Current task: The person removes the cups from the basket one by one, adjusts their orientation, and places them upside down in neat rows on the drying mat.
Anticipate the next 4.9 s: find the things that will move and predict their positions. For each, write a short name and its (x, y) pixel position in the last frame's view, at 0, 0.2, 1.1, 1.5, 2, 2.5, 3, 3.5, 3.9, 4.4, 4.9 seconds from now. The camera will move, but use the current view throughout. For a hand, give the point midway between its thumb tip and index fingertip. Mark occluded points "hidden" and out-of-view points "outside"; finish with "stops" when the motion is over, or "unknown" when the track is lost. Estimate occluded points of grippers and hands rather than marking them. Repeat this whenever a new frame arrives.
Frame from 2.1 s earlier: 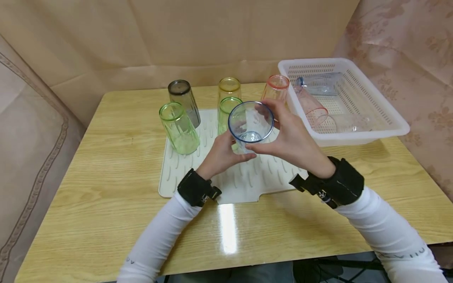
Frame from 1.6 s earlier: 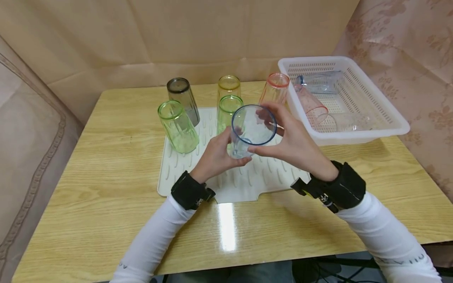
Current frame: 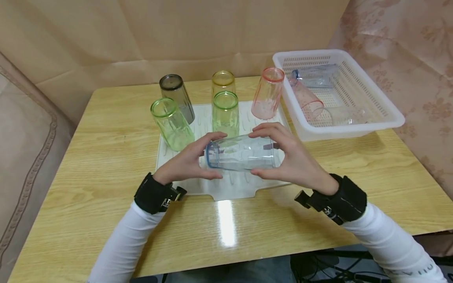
blue translucent cup: (241, 153) (239, 155) (237, 154) (239, 152) (240, 151) (258, 138) (269, 116) (270, 115) stops
left hand: (224, 155) (226, 158) (231, 153) (234, 154) (239, 150) (226, 143) (211, 157) (210, 160) stops
right hand: (252, 155) (252, 156) (245, 153) (239, 153) (241, 152) (258, 140) (269, 113) (270, 109) (272, 110) stops

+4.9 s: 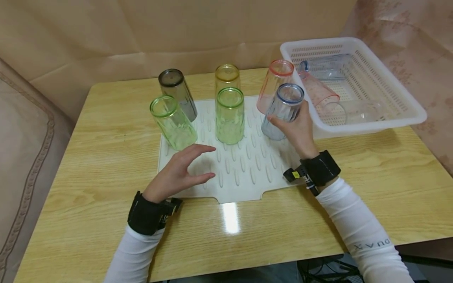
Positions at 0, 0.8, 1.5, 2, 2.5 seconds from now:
right hand: (283, 106) (294, 124) (306, 154) (323, 162) (333, 134)

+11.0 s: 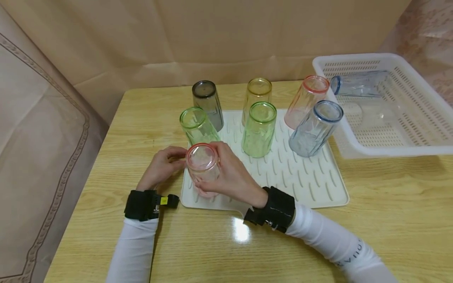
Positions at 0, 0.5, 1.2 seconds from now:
right hand: (201, 165) (206, 163) (293, 135)

